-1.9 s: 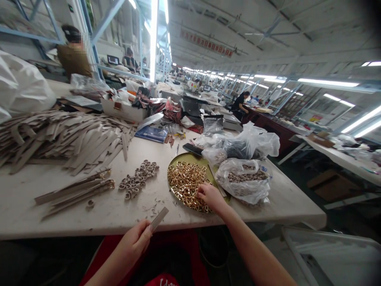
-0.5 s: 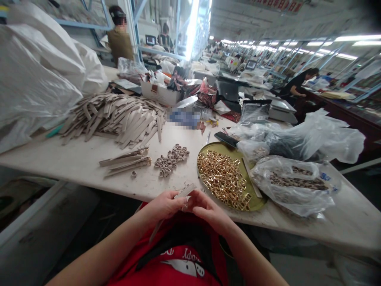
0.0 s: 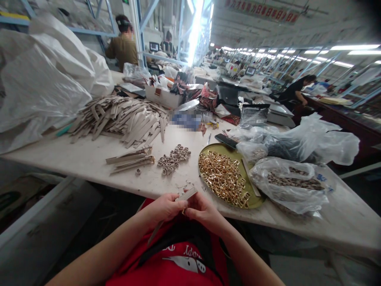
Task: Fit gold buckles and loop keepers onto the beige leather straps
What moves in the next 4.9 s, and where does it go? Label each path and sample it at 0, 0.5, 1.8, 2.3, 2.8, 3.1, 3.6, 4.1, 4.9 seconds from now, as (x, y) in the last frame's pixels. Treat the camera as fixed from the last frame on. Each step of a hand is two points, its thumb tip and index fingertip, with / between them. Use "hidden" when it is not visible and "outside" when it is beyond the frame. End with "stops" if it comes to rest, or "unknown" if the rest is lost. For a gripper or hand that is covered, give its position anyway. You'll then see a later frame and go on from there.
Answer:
beige leather strap: (182, 199) (182, 201) (191, 205) (195, 200) (200, 194) (203, 191) (190, 190) (189, 193) (187, 207)
gold buckle: (185, 210) (192, 191) (182, 205) hidden hidden hidden hidden hidden hidden
beige loop keeper: hidden hidden hidden hidden (271, 172) (217, 188) (197, 189) (192, 193) (190, 206)
left hand: (190, 202)/(187, 209) (179, 200)/(180, 210) (192, 210)/(189, 206) unknown
right hand: (186, 212)/(184, 196) (195, 190)/(195, 189) (206, 200)/(201, 203) (279, 175)/(280, 177) (273, 172)/(272, 173) (219, 187)/(217, 188) (196, 190)/(199, 192) (195, 191)/(195, 195) (192, 204)/(189, 202)

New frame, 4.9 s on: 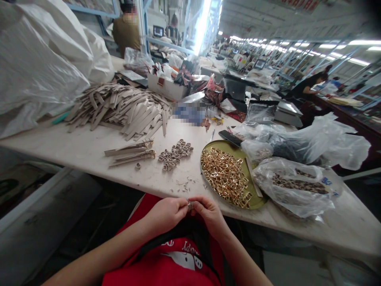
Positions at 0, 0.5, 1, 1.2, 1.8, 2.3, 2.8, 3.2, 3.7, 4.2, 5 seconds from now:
beige leather strap: (188, 206) (190, 202) (190, 204) (190, 203) (191, 202) (190, 203) (190, 207) (189, 208) (191, 208) (188, 221) (195, 218)
beige loop keeper: (191, 205) (192, 201) (192, 203) (192, 202) (193, 201) (194, 201) (192, 206) (192, 208) (193, 209) (192, 212) (191, 217)
left hand: (189, 207)/(189, 217) (190, 203)/(189, 212) (191, 207)/(188, 214) (192, 207)/(191, 215) (191, 204)/(189, 213) (192, 206)/(190, 211) (192, 211)/(189, 217) (189, 208)/(188, 214) (189, 209)/(188, 215) (190, 225)/(197, 218) (189, 222)/(189, 220)
right hand: (193, 203)/(190, 201) (195, 198)/(191, 197) (195, 203)/(191, 201) (194, 206)/(190, 204) (196, 202)/(193, 203) (197, 202)/(194, 203) (194, 207)/(192, 211) (196, 207)/(192, 211) (194, 211)/(192, 214) (194, 224)/(196, 232) (201, 218)/(208, 226)

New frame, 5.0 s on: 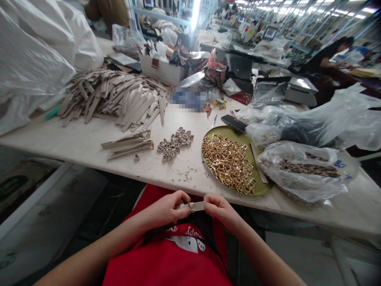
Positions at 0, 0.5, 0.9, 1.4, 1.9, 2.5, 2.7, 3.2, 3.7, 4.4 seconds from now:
beige leather strap: (195, 207) (188, 214) (182, 221) (177, 211) (184, 204) (178, 214) (178, 216) (180, 219) (181, 220) (183, 219)
gold buckle: (182, 207) hidden hidden hidden hidden (194, 209) (195, 215) (195, 217) hidden hidden
beige loop keeper: (192, 206) (189, 208) (190, 207) (190, 205) (190, 204) (182, 213) (182, 215) (181, 219) (182, 220) (185, 220)
left hand: (189, 211)/(189, 209) (191, 212)/(186, 211) (191, 221)/(182, 213) (182, 217)/(178, 213) (183, 206)/(181, 207) (179, 219)/(182, 213) (182, 219)/(185, 218) (183, 220)/(184, 214) (184, 220)/(186, 211) (182, 221)/(178, 228)
right hand: (202, 207)/(209, 214) (190, 211)/(187, 203) (180, 224)/(184, 210) (180, 216)/(188, 209) (187, 211)/(187, 204) (186, 213)/(185, 213) (186, 216)/(184, 219) (186, 219)/(185, 220) (185, 219)/(186, 219) (189, 221)/(186, 221)

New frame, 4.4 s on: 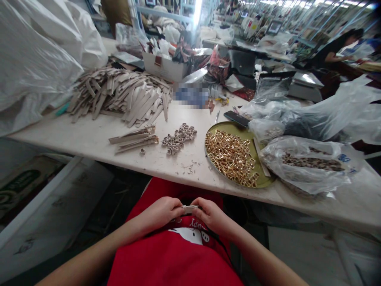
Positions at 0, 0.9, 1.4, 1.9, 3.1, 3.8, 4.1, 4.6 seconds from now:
beige leather strap: (187, 208) (184, 175) (138, 128) stops
gold buckle: hidden (190, 172) (151, 125) (153, 128) stops
beige loop keeper: (189, 209) (187, 175) hidden hidden hidden hidden hidden hidden
beige leather strap: hidden hidden hidden (143, 93) (150, 181) (165, 171) (177, 176) (176, 188)
beige loop keeper: hidden hidden hidden hidden (170, 150) (184, 156) (187, 167) (188, 183)
left hand: (186, 209)/(182, 216) (179, 172)/(176, 180) (143, 122)/(140, 123) (144, 103)/(143, 105) (163, 163)/(164, 166) (170, 167)/(172, 175) (176, 179)/(176, 188) (169, 191)/(167, 197)
right hand: (193, 209)/(190, 209) (193, 170)/(186, 168) unknown

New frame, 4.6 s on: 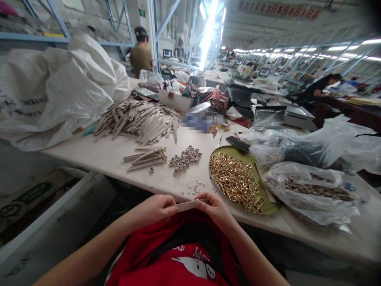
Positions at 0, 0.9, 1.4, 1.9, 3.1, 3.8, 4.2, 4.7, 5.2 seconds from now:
beige leather strap: (184, 207) (191, 189) (193, 203) (199, 200) (205, 182) (193, 194) (192, 201) (193, 197) (197, 199)
beige loop keeper: (196, 203) (191, 198) (199, 191) hidden hidden hidden hidden hidden hidden
gold buckle: hidden hidden hidden hidden (208, 193) (204, 194) (195, 201) stops
left hand: (178, 209)/(176, 216) (192, 204)/(188, 211) (185, 218)/(181, 218) (198, 204)/(195, 210) (208, 187)/(205, 194) (193, 199)/(191, 209) (193, 206)/(192, 208) (194, 201)/(190, 208) (196, 201)/(193, 209)
right hand: (194, 206)/(194, 204) (190, 197)/(191, 194) (199, 190)/(201, 187) (201, 198)/(202, 203) (212, 186)/(212, 192) (205, 195)/(205, 192) (195, 202)/(197, 202) (197, 194)/(196, 201) (200, 196)/(200, 202)

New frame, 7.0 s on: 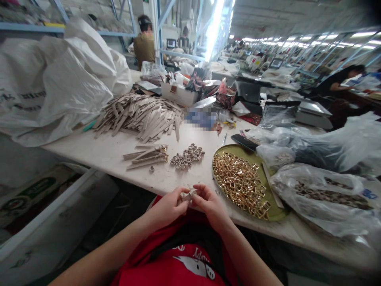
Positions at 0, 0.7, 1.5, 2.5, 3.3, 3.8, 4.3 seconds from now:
beige leather strap: (187, 196) (188, 207) (190, 210) (188, 228) (192, 226) (189, 227) (188, 226)
gold buckle: (183, 196) (182, 202) (197, 204) (201, 224) hidden hidden hidden
beige loop keeper: (192, 193) (189, 204) hidden (191, 227) (194, 225) (191, 227) (190, 226)
left hand: (187, 201)/(191, 198) (189, 205)/(187, 200) (196, 208)/(191, 210) (192, 229)/(189, 229) (195, 226)/(194, 231) (193, 232)/(186, 241) (191, 229)/(184, 239)
right hand: (193, 196)/(195, 191) (191, 205)/(187, 206) (194, 205)/(195, 203) (192, 224)/(195, 224) (197, 223)/(198, 225) (196, 225)/(197, 227) (194, 223)/(192, 225)

